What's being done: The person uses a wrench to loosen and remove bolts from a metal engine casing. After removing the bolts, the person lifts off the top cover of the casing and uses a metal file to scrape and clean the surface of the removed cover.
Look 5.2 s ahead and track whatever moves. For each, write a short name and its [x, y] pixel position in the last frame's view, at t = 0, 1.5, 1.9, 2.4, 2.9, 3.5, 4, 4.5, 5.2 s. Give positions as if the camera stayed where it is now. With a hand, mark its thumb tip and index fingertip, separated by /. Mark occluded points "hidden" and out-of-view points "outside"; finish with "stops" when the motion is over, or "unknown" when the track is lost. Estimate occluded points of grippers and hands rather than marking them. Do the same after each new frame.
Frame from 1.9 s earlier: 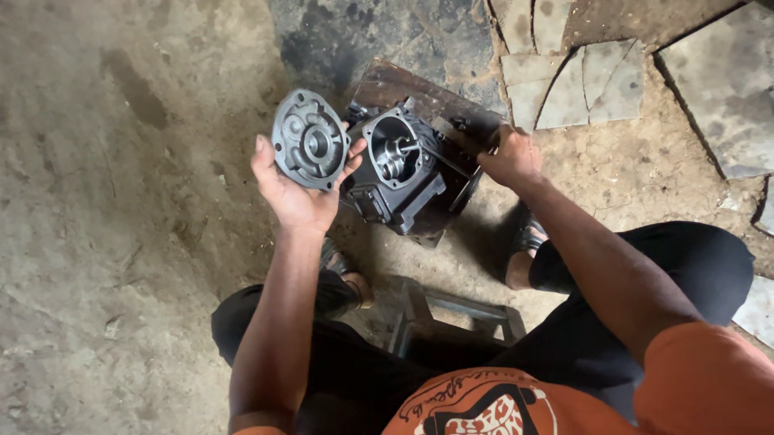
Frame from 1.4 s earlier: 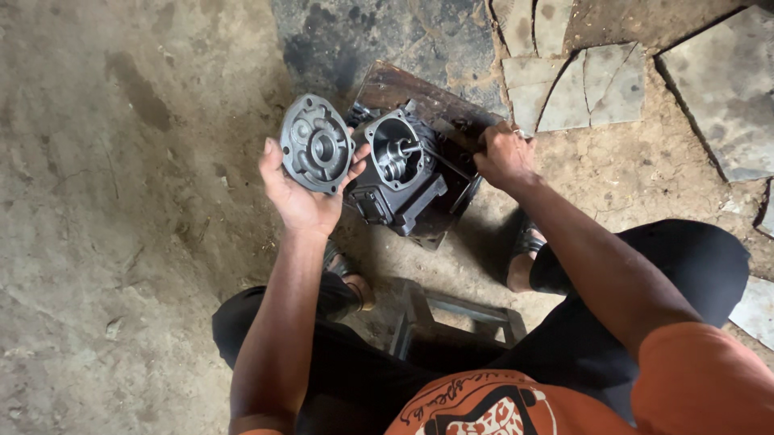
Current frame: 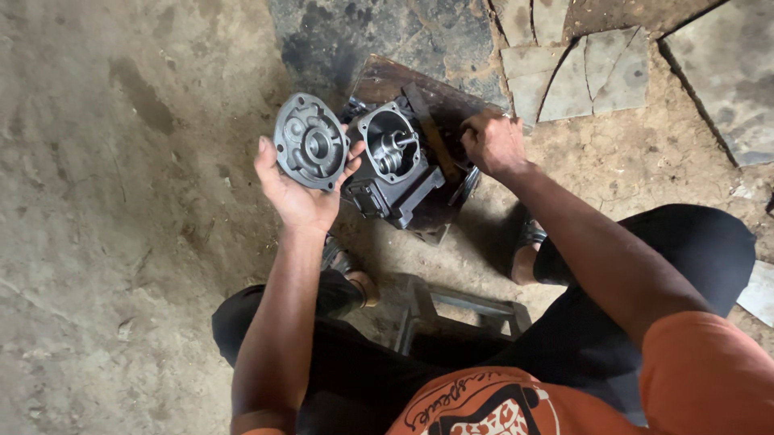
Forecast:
round silver metal casing cover: [311, 141] [312, 125] [315, 127] [318, 127] [321, 129] [323, 131] stops
long flat metal file blade with orange paint: [433, 133] [458, 159] [461, 162] [464, 159] [464, 158] [469, 159] [469, 157] stops
left hand: [258, 141]/[321, 116] [354, 139]/[295, 104] [357, 145]/[299, 108] [362, 148]/[306, 109] stops
right hand: [467, 135]/[465, 128] [434, 153]/[424, 126] [422, 162]/[417, 136] [422, 151]/[421, 131] stops

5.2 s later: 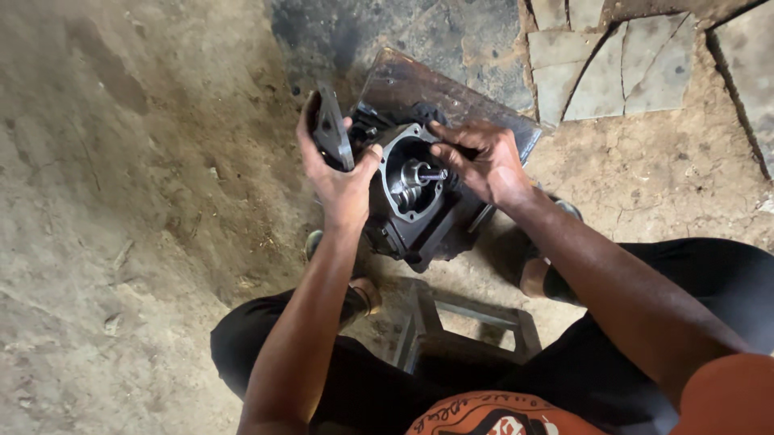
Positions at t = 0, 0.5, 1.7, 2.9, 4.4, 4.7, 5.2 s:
round silver metal casing cover: [334, 128] [337, 127] [336, 126] [330, 128] [324, 115] stops
long flat metal file blade with orange paint: [489, 155] [478, 135] [465, 114] [488, 183] [474, 212] [467, 214] [455, 227]
left hand: [375, 150]/[316, 101] [377, 149]/[320, 102] [376, 153]/[321, 102] [364, 157]/[317, 105] [366, 140]/[315, 100] stops
right hand: [433, 151]/[432, 125] [428, 145]/[421, 123] [415, 153]/[402, 139] [432, 191]/[418, 174] [425, 219]/[416, 196] [414, 219]/[408, 196] [403, 218]/[403, 191]

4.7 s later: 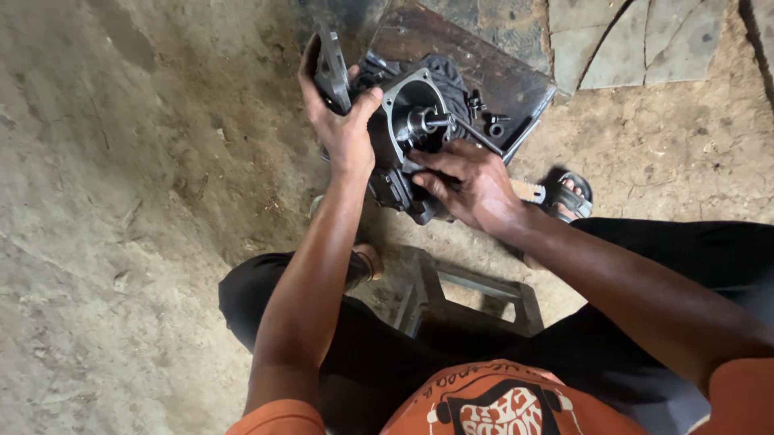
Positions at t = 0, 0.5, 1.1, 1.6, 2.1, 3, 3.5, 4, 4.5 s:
long flat metal file blade with orange paint: [476, 176] [463, 189] [451, 206] [444, 185] [447, 197] [479, 228] [479, 216] [481, 212] [482, 202]
right hand: [420, 181]/[415, 156] [409, 179]/[409, 151] [410, 173]/[407, 141] [408, 150]/[407, 118] [411, 149]/[410, 116] [453, 179]/[461, 171] [458, 165]/[458, 152] [464, 166]/[461, 159] [461, 156]/[461, 149]

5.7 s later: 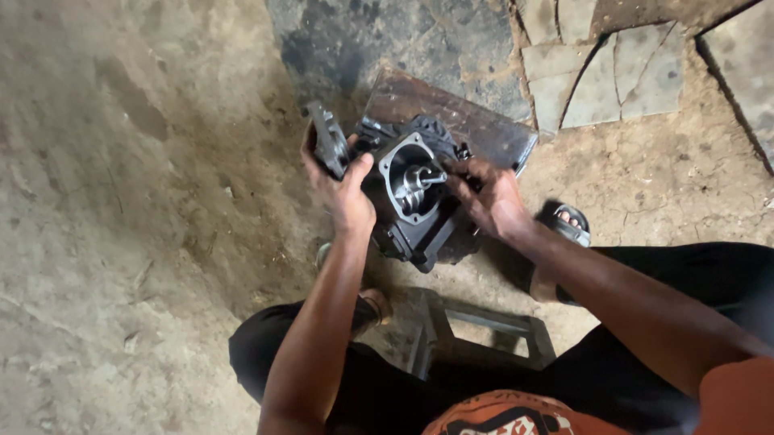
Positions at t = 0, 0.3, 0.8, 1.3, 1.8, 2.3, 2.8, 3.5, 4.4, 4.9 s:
round silver metal casing cover: [328, 140] [330, 142] [330, 138] [329, 141] [330, 139] [294, 144] [323, 150] [392, 158] [418, 176] [423, 179]
long flat metal file blade with orange paint: [486, 209] [488, 196] [486, 182] [486, 160] [479, 145] [489, 163] [621, 84] [514, 60] [516, 72] [529, 69]
left hand: [367, 157]/[316, 121] [367, 154]/[314, 119] [369, 159]/[317, 122] [368, 157]/[314, 120] [367, 160]/[316, 124] [247, 181]/[296, 111] [237, 174]/[329, 107] [312, 145]/[401, 113] [354, 141]/[433, 132] [362, 140]/[440, 138]
right hand: [453, 179]/[446, 162] [450, 168]/[443, 151] [447, 163]/[440, 147] [440, 155]/[432, 137] [433, 151]/[424, 137] [491, 117]/[479, 100] [500, 102]/[498, 91] [424, 99]/[437, 73] [415, 138]/[428, 113] [417, 145]/[427, 114]

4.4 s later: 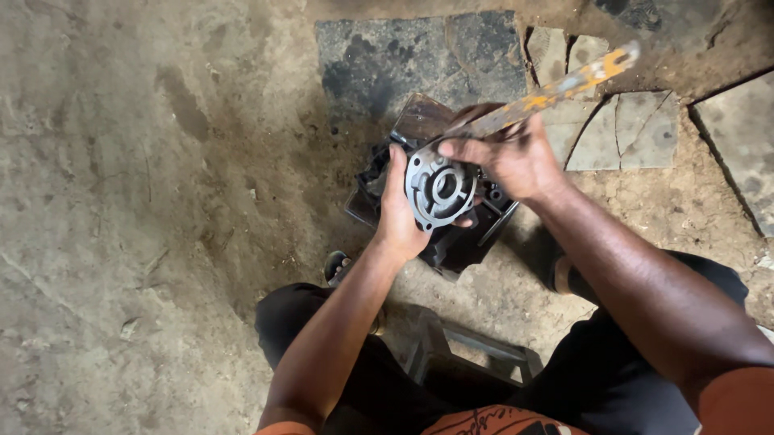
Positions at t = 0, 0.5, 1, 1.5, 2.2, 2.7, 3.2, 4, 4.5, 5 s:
round silver metal casing cover: [440, 186] [444, 189] [445, 188] [441, 186] [437, 185] [441, 185] [435, 188] [424, 178] [432, 180] [433, 182]
long flat metal file blade with orange paint: [532, 103] [543, 100] [543, 98] [544, 101] [543, 104] [546, 105] [523, 117] [531, 125] [532, 121] [534, 112]
left hand: [389, 148]/[457, 150] [396, 148]/[462, 157] [400, 149]/[461, 163] [394, 148]/[460, 156] [389, 152]/[453, 150] [393, 155]/[452, 153] [390, 158]/[448, 148] [374, 167]/[434, 138] [385, 170]/[440, 145] [389, 168]/[444, 147]
right hand: [443, 149]/[455, 132] [443, 154]/[455, 132] [445, 154]/[454, 133] [451, 145]/[475, 122] [454, 137]/[469, 125] [451, 148]/[467, 117] [444, 158]/[457, 128] [464, 130]/[479, 118] [456, 133]/[465, 120] [452, 140]/[462, 122]

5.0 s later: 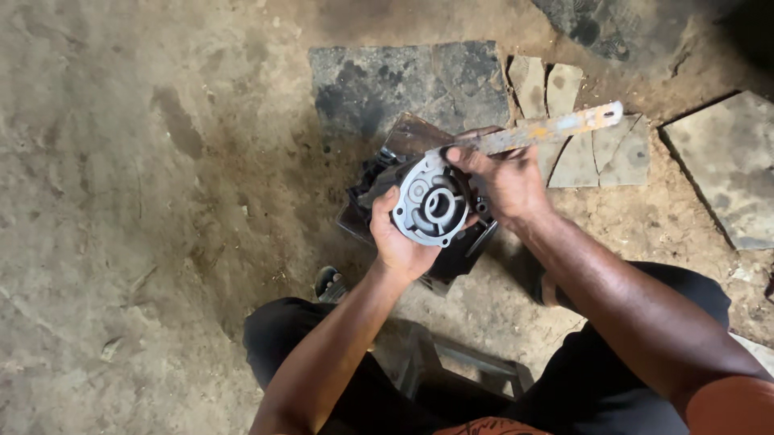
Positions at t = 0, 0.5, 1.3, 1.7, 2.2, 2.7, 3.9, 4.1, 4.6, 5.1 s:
round silver metal casing cover: [432, 199] [435, 200] [405, 183] [408, 187] [404, 183] [400, 183] [396, 176] [399, 179] [399, 183] [392, 178]
long flat metal file blade with orange paint: [525, 135] [528, 131] [546, 122] [533, 118] [525, 128] [507, 153] [531, 119] [523, 104] [510, 107] [497, 134]
left hand: [390, 186]/[442, 166] [395, 187]/[438, 171] [349, 164]/[414, 146] [353, 163]/[421, 148] [350, 163]/[412, 145] [346, 168]/[397, 146] [327, 161]/[398, 133] [331, 163]/[404, 135] [338, 167]/[403, 141] [338, 171]/[386, 142]
right hand: [450, 160]/[458, 144] [465, 145]/[457, 144] [475, 161]/[474, 148] [472, 176]/[478, 150] [519, 134]/[475, 148] [522, 153]/[455, 177] [468, 166]/[483, 124] [459, 166]/[497, 124] [454, 171]/[477, 130] [443, 191]/[462, 162]

